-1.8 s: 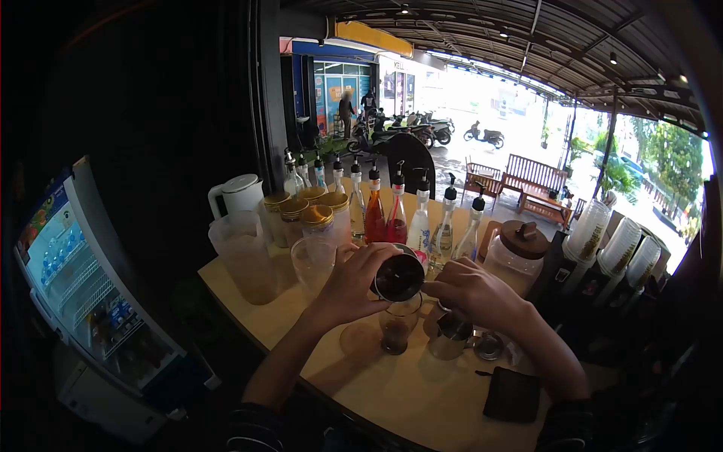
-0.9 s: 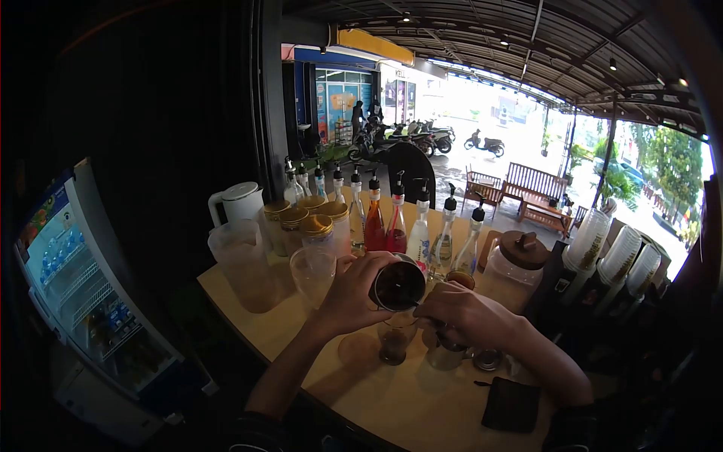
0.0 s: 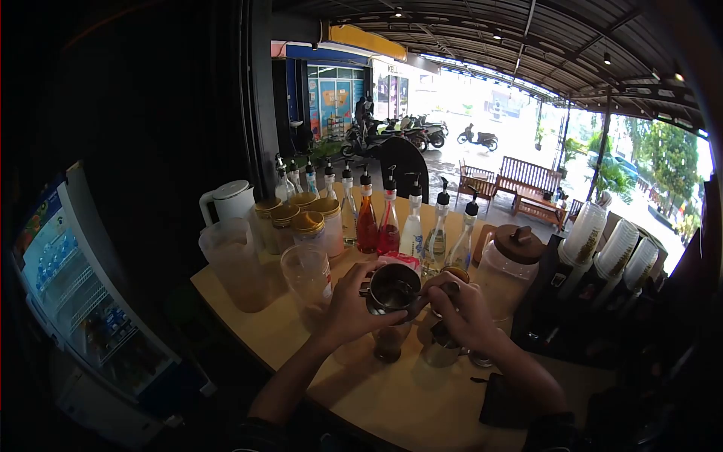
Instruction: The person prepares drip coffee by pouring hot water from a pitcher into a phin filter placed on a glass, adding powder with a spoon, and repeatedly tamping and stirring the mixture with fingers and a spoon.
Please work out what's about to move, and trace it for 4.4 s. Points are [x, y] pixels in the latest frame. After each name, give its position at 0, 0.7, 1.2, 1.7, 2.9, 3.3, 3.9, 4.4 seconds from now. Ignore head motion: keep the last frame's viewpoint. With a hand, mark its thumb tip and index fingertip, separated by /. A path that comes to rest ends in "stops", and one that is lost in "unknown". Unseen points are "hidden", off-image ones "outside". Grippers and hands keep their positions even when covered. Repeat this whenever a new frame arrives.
metal spoon: [416, 296] [424, 278] [406, 268] [379, 266] [359, 262] stops
small steel pitcher: [441, 347] [441, 347] [441, 347] [441, 347] [456, 273] [435, 266] stops
left hand: [403, 316]/[384, 262] [400, 318]/[382, 268] [406, 302]/[390, 262] [388, 278]/[384, 276] [354, 256]/[361, 262] unknown
right hand: [430, 291]/[426, 293] [425, 271]/[422, 275] [407, 277]/[410, 271] [467, 317]/[468, 308] [476, 241]/[478, 246] [445, 234]/[450, 236] [434, 232]/[443, 232] [439, 233]/[447, 233]

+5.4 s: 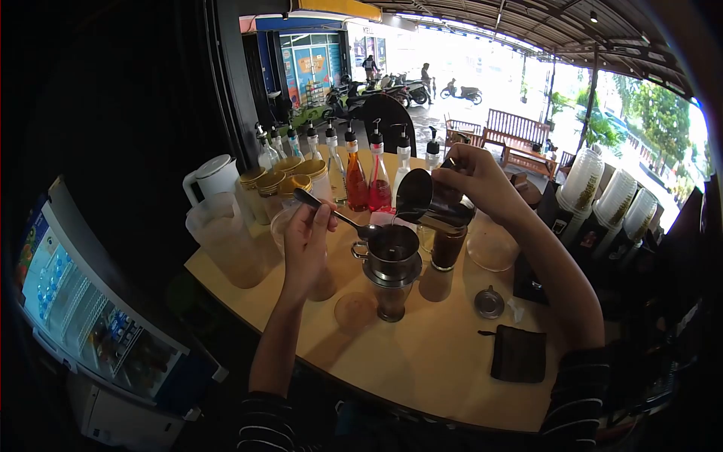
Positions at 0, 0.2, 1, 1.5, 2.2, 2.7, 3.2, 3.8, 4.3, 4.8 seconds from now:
metal phin coffee filter: [392, 252] [392, 252] [392, 252] [392, 252] [392, 252] [392, 252] [392, 252] [392, 252] [390, 253] [376, 241]
metal spoon: [337, 215] [337, 215] [336, 214] [325, 218] [338, 216] [352, 222] [357, 227] [417, 242] [414, 225] [370, 234]
small steel pitcher: [434, 201] [436, 199] [442, 201] [427, 196] [455, 205] [464, 286] [447, 297] [440, 306] stops
left hand: [325, 206]/[336, 208] [325, 206]/[336, 208] [324, 208]/[336, 207] [310, 210]/[321, 211] [323, 209]/[335, 211] [340, 217]/[351, 216] [350, 224]/[358, 223] [420, 256]/[425, 244] [401, 274]/[372, 219] [397, 269]/[377, 221]
right hand: [434, 176]/[439, 174] [438, 173]/[445, 173] [445, 171]/[455, 176] [430, 166]/[435, 166] [462, 178]/[471, 181] [482, 264]/[489, 266] [466, 281]/[475, 285] [428, 267]/[426, 227] [412, 221]/[416, 222] [379, 226]/[381, 211]

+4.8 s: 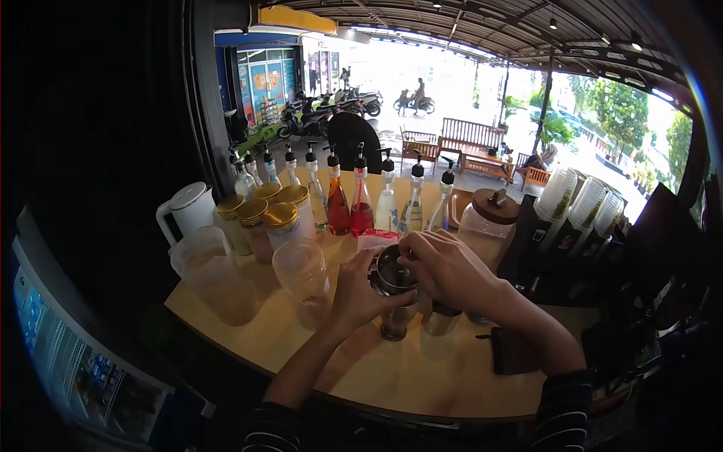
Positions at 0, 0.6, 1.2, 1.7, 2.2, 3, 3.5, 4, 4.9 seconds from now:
metal phin coffee filter: [393, 271] [404, 258] [407, 267] [419, 260] [413, 259] [408, 262] [408, 265] [411, 271] [416, 267]
metal spoon: [400, 269] [413, 262] [437, 277] [427, 264] [423, 272] [429, 281] [425, 279] [444, 259] [433, 256]
left hand: [415, 295]/[388, 251] [411, 284]/[390, 235] [402, 295]/[394, 240] [418, 286]/[402, 238] [420, 283]/[385, 245] [416, 285]/[381, 245] [408, 291]/[388, 240] [407, 300]/[398, 242] [412, 291]/[404, 237]
right hand: [408, 261]/[409, 246] [431, 261]/[427, 256] [455, 285]/[443, 275] [439, 285]/[439, 272] [429, 290]/[435, 280] [439, 293]/[442, 282] [434, 285]/[433, 273] [446, 268]/[440, 261] [457, 275]/[445, 263]

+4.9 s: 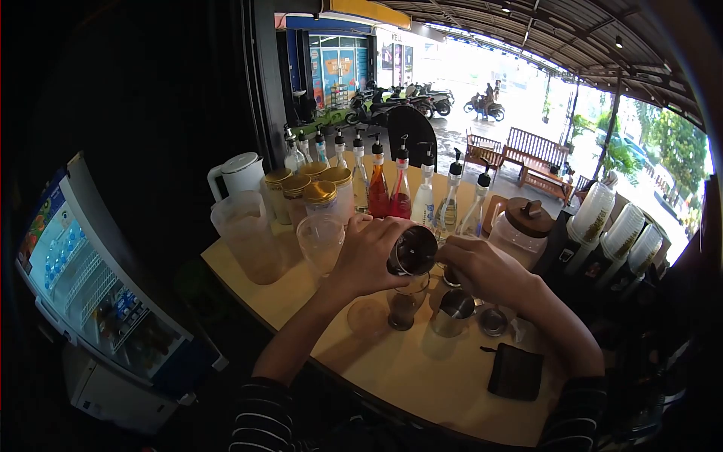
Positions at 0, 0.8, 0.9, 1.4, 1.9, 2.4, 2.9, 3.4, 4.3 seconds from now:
metal spoon: [436, 247] [439, 258] [439, 254] [448, 255] [474, 274] [476, 299] hidden hidden [454, 300]
small steel pitcher: [452, 313] [452, 313] [452, 313] [452, 313] [452, 313] [452, 313] [466, 316] [472, 321] [485, 230]
left hand: [413, 279]/[413, 224] [413, 282]/[415, 228] [413, 284]/[414, 230] [412, 278]/[408, 225] [414, 267]/[401, 219] [419, 278]/[400, 230] [423, 286]/[411, 234] [419, 286]/[400, 237] [422, 287]/[400, 240]
right hand: [457, 271]/[446, 257] [455, 277]/[449, 265] [457, 262]/[450, 256] [471, 254]/[460, 254] [494, 271]/[487, 270] [481, 301]/[470, 298] [471, 316]/[467, 311] [472, 311]/[469, 311] [489, 211]/[497, 211]

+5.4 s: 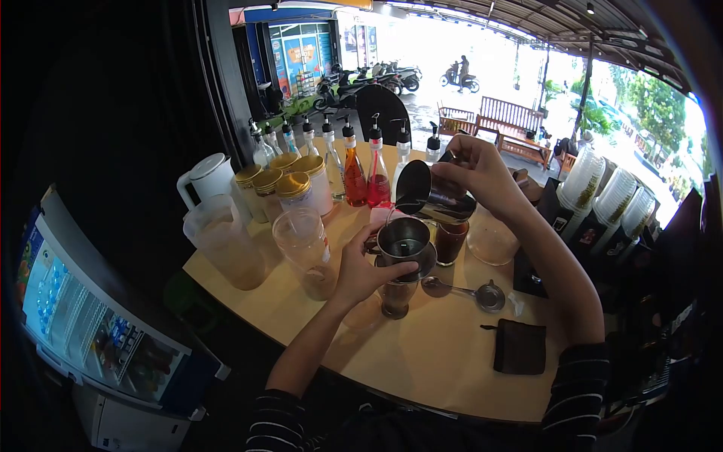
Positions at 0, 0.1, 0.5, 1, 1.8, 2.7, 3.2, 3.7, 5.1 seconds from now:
metal phin coffee filter: [404, 246] [405, 245] [399, 242] [394, 238] [387, 242] [394, 246] [396, 252] stops
small steel pitcher: [434, 192] [435, 192] [442, 192] [444, 193] [453, 196] [462, 290] [446, 301] [447, 302] [449, 308]
clear plastic powder jar: [305, 252] [305, 252] [305, 252] [305, 252] [305, 252] [305, 252] [305, 252] [305, 252] [321, 260]
left hand: [413, 267]/[391, 224] [414, 267]/[392, 223] [411, 266]/[388, 222] [408, 266]/[382, 213] [402, 268]/[377, 218] [408, 269]/[381, 219] [406, 274]/[378, 227] [379, 267]/[336, 221] [319, 292]/[289, 256]
right hand: [433, 166]/[445, 164] [434, 167]/[446, 164] [440, 168]/[452, 164] [442, 166]/[452, 163] [456, 169]/[470, 168] [478, 271]/[485, 273] [467, 283]/[474, 286] [473, 275]/[478, 274] [315, 284]/[320, 277]

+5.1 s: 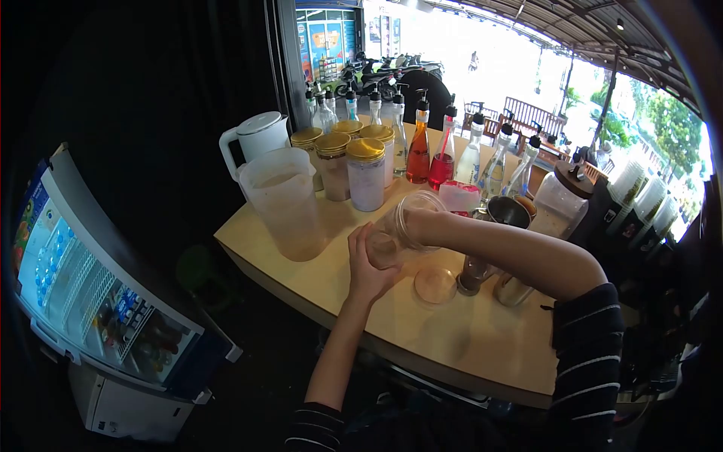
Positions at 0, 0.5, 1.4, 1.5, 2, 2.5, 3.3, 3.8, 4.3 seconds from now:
clear plastic powder jar: [403, 229] [409, 234] [411, 234] [410, 233] [402, 228] [395, 226] [398, 213] [392, 212] [390, 213]
white plastic scoop: hidden hidden hidden hidden [383, 248] [402, 215] [527, 194] [537, 200] [528, 196]
left hand: [397, 264]/[371, 222] [397, 266]/[375, 223] [396, 267]/[374, 224] [396, 267]/[374, 224] [398, 264]/[366, 223] [396, 259]/[359, 222] [412, 262]/[381, 232] [403, 260]/[379, 229] [403, 262]/[377, 230]
right hand: [396, 255]/[397, 248] [406, 256]/[390, 248] [396, 255]/[394, 252] [400, 256]/[400, 252] [408, 243]/[400, 238] [423, 216]/[413, 208] [557, 204]/[547, 193] [563, 216]/[556, 206] [555, 211]/[549, 201]

